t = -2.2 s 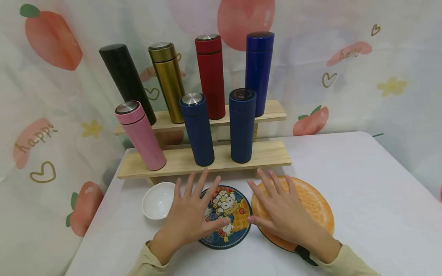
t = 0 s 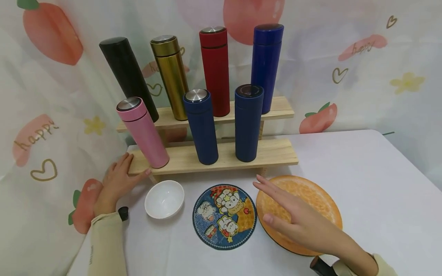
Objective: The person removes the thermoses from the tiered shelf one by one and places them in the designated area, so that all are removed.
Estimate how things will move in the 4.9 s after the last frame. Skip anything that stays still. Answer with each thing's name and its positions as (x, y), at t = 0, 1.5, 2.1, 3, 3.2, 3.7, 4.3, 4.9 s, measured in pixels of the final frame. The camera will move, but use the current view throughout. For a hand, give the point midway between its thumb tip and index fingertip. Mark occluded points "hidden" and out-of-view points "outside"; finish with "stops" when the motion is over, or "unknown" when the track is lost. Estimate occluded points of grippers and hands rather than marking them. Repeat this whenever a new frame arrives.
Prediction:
navy thermos with black top: (248, 124) (248, 124) (248, 125) (259, 124) (267, 121) (297, 112) (315, 114) (314, 112)
right hand: (264, 196) (271, 110) (257, 122) (267, 120) (274, 116) (302, 108) (319, 109) (321, 109)

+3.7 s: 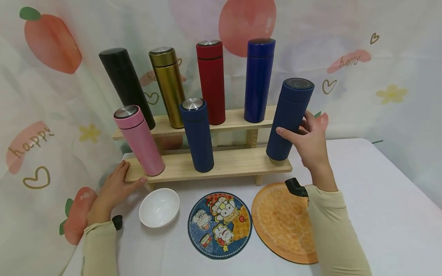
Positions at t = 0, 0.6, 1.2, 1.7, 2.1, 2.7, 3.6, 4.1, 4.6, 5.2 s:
navy thermos with black top: (289, 120) (306, 121) (305, 119) (299, 123) (297, 122) stops
right hand: (294, 116) (310, 118) (312, 117) (309, 120) (304, 122) (311, 117) (308, 96) (268, 105) (242, 115) (215, 129)

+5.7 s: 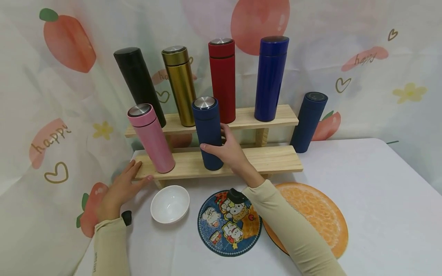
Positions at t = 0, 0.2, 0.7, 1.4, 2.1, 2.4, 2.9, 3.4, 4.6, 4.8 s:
navy thermos with silver top: (209, 134) (208, 134) (222, 133) (255, 126) (300, 122) (314, 123) (328, 125) (342, 125) (339, 123) (336, 123)
right hand: (217, 133) (217, 133) (229, 131) (261, 125) (302, 121) (315, 121) (329, 123) (343, 123) (343, 120) (340, 121)

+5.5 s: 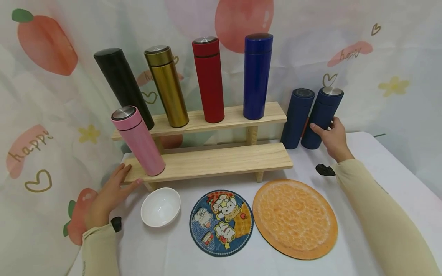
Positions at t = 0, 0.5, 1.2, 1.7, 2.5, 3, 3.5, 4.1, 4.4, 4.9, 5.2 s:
right hand: (328, 118) (342, 107) (330, 97) (304, 102) (259, 117) (230, 128) (209, 134) (193, 136) (186, 138) (170, 140) (163, 140)

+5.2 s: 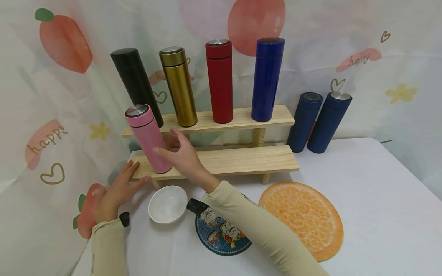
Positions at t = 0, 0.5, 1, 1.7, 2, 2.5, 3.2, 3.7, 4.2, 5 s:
pink thermos: (149, 140) (148, 138) (148, 139) (152, 141) (160, 139) (179, 137) (210, 132) (231, 131) (252, 128) (294, 122)
right hand: (173, 138) (162, 136) (158, 136) (162, 137) (168, 135) (188, 133) (218, 128) (239, 128) (261, 125) (300, 117)

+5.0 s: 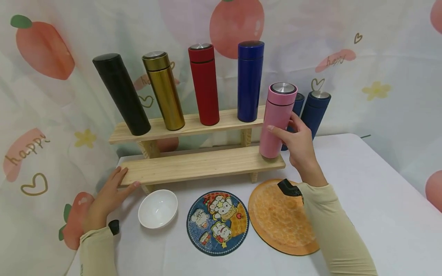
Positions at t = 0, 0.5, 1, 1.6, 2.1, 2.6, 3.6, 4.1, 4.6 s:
pink thermos: (277, 121) (296, 120) (317, 123) (338, 126) (343, 123) (339, 121) (334, 119) stops
right hand: (283, 116) (303, 117) (322, 119) (342, 121) (346, 118) (341, 115) (335, 115) (348, 112) (363, 89)

